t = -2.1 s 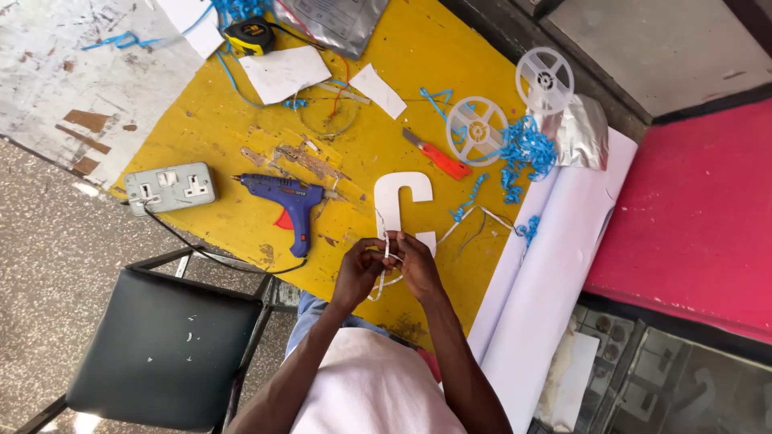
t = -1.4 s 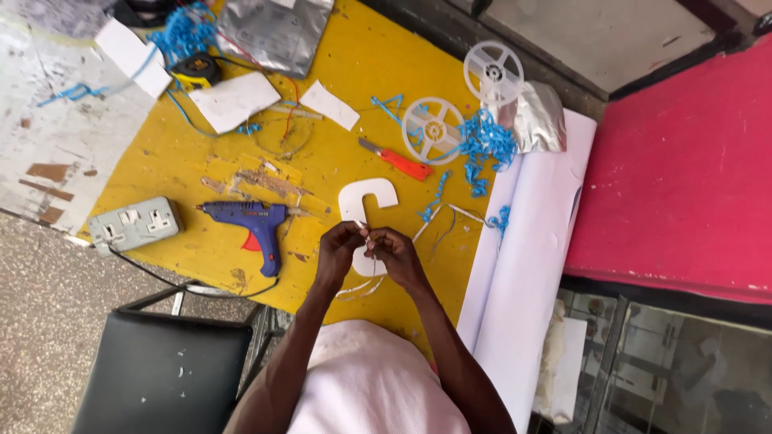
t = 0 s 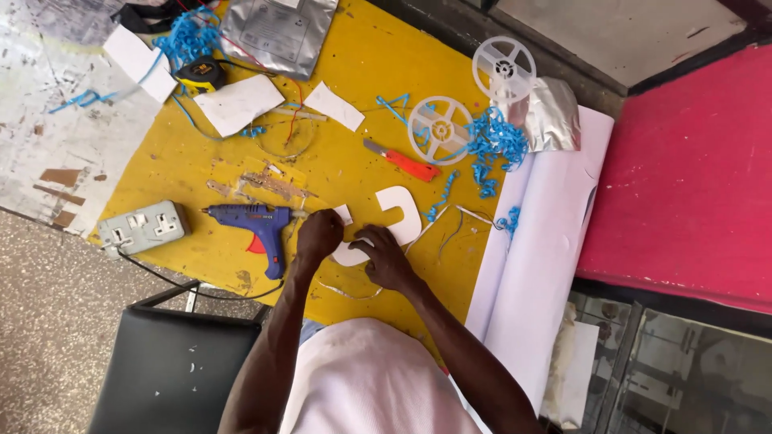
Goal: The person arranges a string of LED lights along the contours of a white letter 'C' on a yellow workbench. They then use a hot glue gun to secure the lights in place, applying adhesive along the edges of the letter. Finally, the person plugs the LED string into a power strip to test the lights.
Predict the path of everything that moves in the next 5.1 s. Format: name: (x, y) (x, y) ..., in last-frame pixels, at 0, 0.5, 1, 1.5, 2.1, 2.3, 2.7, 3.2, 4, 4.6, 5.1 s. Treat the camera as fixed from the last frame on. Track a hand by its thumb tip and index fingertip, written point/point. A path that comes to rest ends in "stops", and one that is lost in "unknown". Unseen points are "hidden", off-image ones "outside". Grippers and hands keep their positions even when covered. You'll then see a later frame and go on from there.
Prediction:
white letter C cutout: (396, 234) (397, 234) (401, 230) (404, 230) (400, 231) (403, 230) (408, 241) (408, 253) (408, 259) (369, 261) (366, 258)
white LED strip: (362, 295) (362, 296) (367, 296) (370, 294) (369, 295) (370, 296) (372, 296) (373, 297) (378, 297) (393, 294) (393, 293)
left hand: (341, 225)/(343, 226) (341, 224)/(338, 228) (342, 221)/(339, 226) (339, 222)/(336, 224) (336, 225)/(335, 224) (336, 224)/(334, 224) (335, 230)/(337, 226) (338, 231)/(339, 233) (345, 248)/(346, 228) (349, 229)/(354, 206) (346, 229)/(349, 224)
right hand: (371, 263)/(352, 248) (372, 262)/(351, 244) (362, 250)/(349, 221) (366, 240)/(353, 223) (362, 244)/(350, 221) (366, 241)/(348, 221) (366, 243)/(345, 224) (368, 247)/(348, 229) (361, 246)/(347, 227) (374, 224)/(356, 208) (373, 230)/(355, 214)

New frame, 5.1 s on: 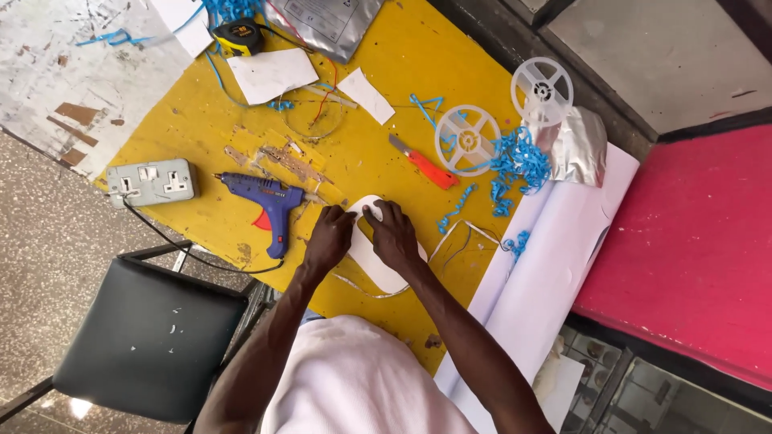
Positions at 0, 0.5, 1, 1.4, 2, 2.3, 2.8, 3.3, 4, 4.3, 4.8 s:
white letter C cutout: (367, 256) (365, 256) (367, 257) (356, 262) (357, 260) (357, 262) (356, 263) (366, 232) (361, 221) stops
white LED strip: (386, 295) (386, 296) (393, 297) (433, 254) (437, 247) (437, 248) (437, 249) (394, 294) stops
left hand: (352, 222)/(356, 218) (351, 221)/(354, 219) (354, 223)/(355, 221) (356, 220)/(361, 218) (355, 222)/(357, 221) (356, 223)/(357, 221) (352, 231)/(357, 226) (361, 230)/(369, 227) (369, 234)/(374, 228) stops
right hand: (379, 229)/(363, 210) (379, 233)/(359, 213) (367, 224)/(358, 202) (378, 221)/(377, 208) (378, 222)/(364, 215) (377, 223)/(360, 215) (378, 221)/(364, 217) (388, 231)/(378, 220) (390, 233)/(374, 222) (389, 233)/(374, 221) (388, 230)/(381, 210)

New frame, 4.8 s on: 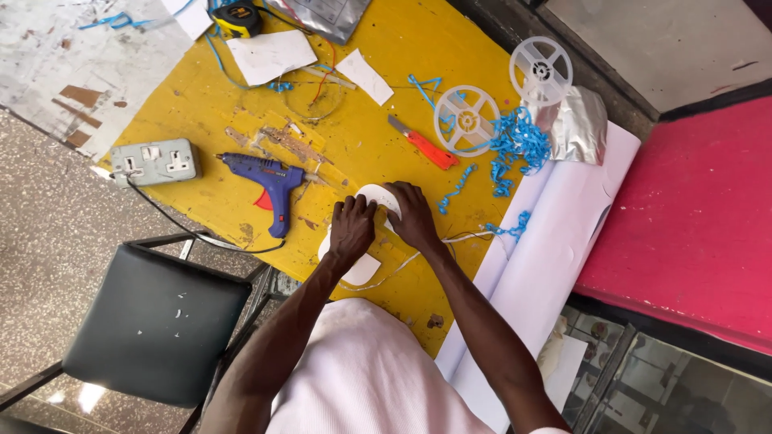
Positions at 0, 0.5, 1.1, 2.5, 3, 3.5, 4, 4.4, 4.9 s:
white letter C cutout: (365, 198) (363, 214) (374, 195) (359, 190) (361, 190) (358, 190) (359, 192) (360, 191) (364, 188)
white LED strip: (391, 275) (389, 275) (378, 191) (363, 197) (365, 196) (362, 196) (362, 196) (363, 196) (372, 194)
left hand: (368, 216)/(374, 205) (358, 224)/(359, 210) (347, 208)/(343, 203) (326, 218)/(327, 218) (334, 203)/(331, 212) (330, 205)/(328, 210) stops
right hand: (388, 207)/(381, 187) (395, 211)/(383, 202) (420, 194)/(412, 183) (403, 199)/(397, 187) (403, 199)/(394, 183) (402, 200)/(392, 187) (402, 200)/(392, 187) (403, 200)/(392, 188) (353, 221)/(340, 203)

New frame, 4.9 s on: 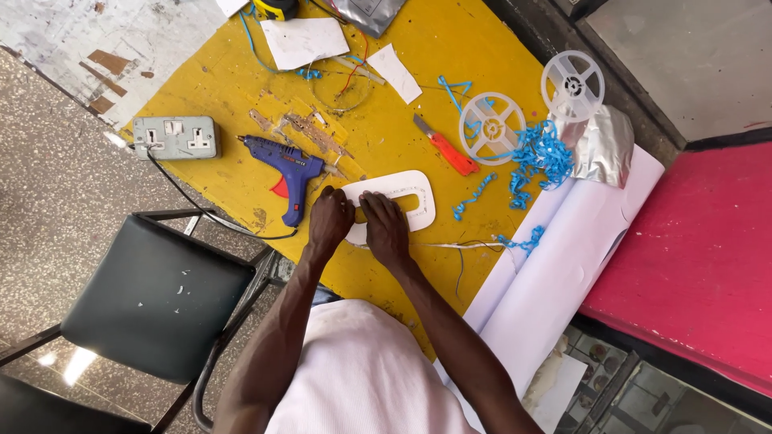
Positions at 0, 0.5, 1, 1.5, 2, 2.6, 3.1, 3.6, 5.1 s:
white letter C cutout: (385, 186) (381, 190) (382, 187) (384, 186) (386, 188) (372, 189) (398, 195) (397, 191) (410, 187)
white LED strip: (392, 192) (379, 197) (374, 197) (376, 195) (388, 194) (374, 196) (389, 199) (384, 197) (395, 188)
left hand: (347, 202)/(344, 206) (348, 202)/(344, 206) (348, 203)/(344, 206) (363, 199)/(340, 192) (366, 200)/(343, 195) (363, 200)/(343, 196) (372, 195)/(366, 199) (370, 200)/(365, 206) (382, 190)/(370, 198)
right hand: (370, 218)/(359, 199) (392, 217)/(392, 195) (380, 219)/(371, 199) (389, 221)/(377, 198) (419, 218)/(415, 192) (383, 210)/(377, 175) (406, 210)/(398, 189) (403, 204)/(388, 198) (407, 207)/(396, 185)

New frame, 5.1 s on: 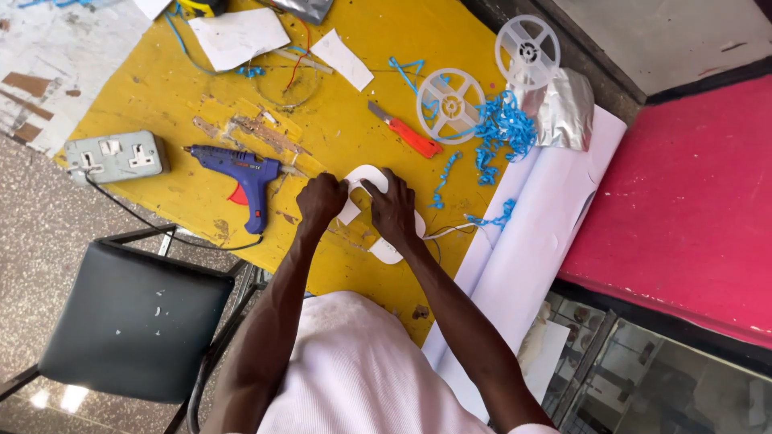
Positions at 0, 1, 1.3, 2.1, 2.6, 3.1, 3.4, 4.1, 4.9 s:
white letter C cutout: (375, 180) (367, 176) (399, 252) (395, 254) (394, 228) (420, 201) (409, 202) (380, 222) (386, 223)
white LED strip: (361, 182) (354, 185) (355, 189) (353, 188) (360, 179) (395, 149) (387, 151) (385, 160) (384, 172)
left hand: (347, 186)/(337, 195) (350, 189)/(341, 198) (350, 192)/(339, 200) (347, 191)/(337, 196) (350, 188)/(348, 188) (349, 183)/(345, 185) (334, 190)/(334, 195) (326, 176)/(304, 148) (376, 168)/(372, 171)
right hand: (375, 199)/(360, 179) (367, 191)/(354, 185) (361, 188)/(353, 178) (364, 190)/(357, 185) (372, 179)/(363, 178) (424, 150)/(414, 142) (420, 153)/(411, 142) (399, 181)/(394, 170) (396, 181)/(393, 168)

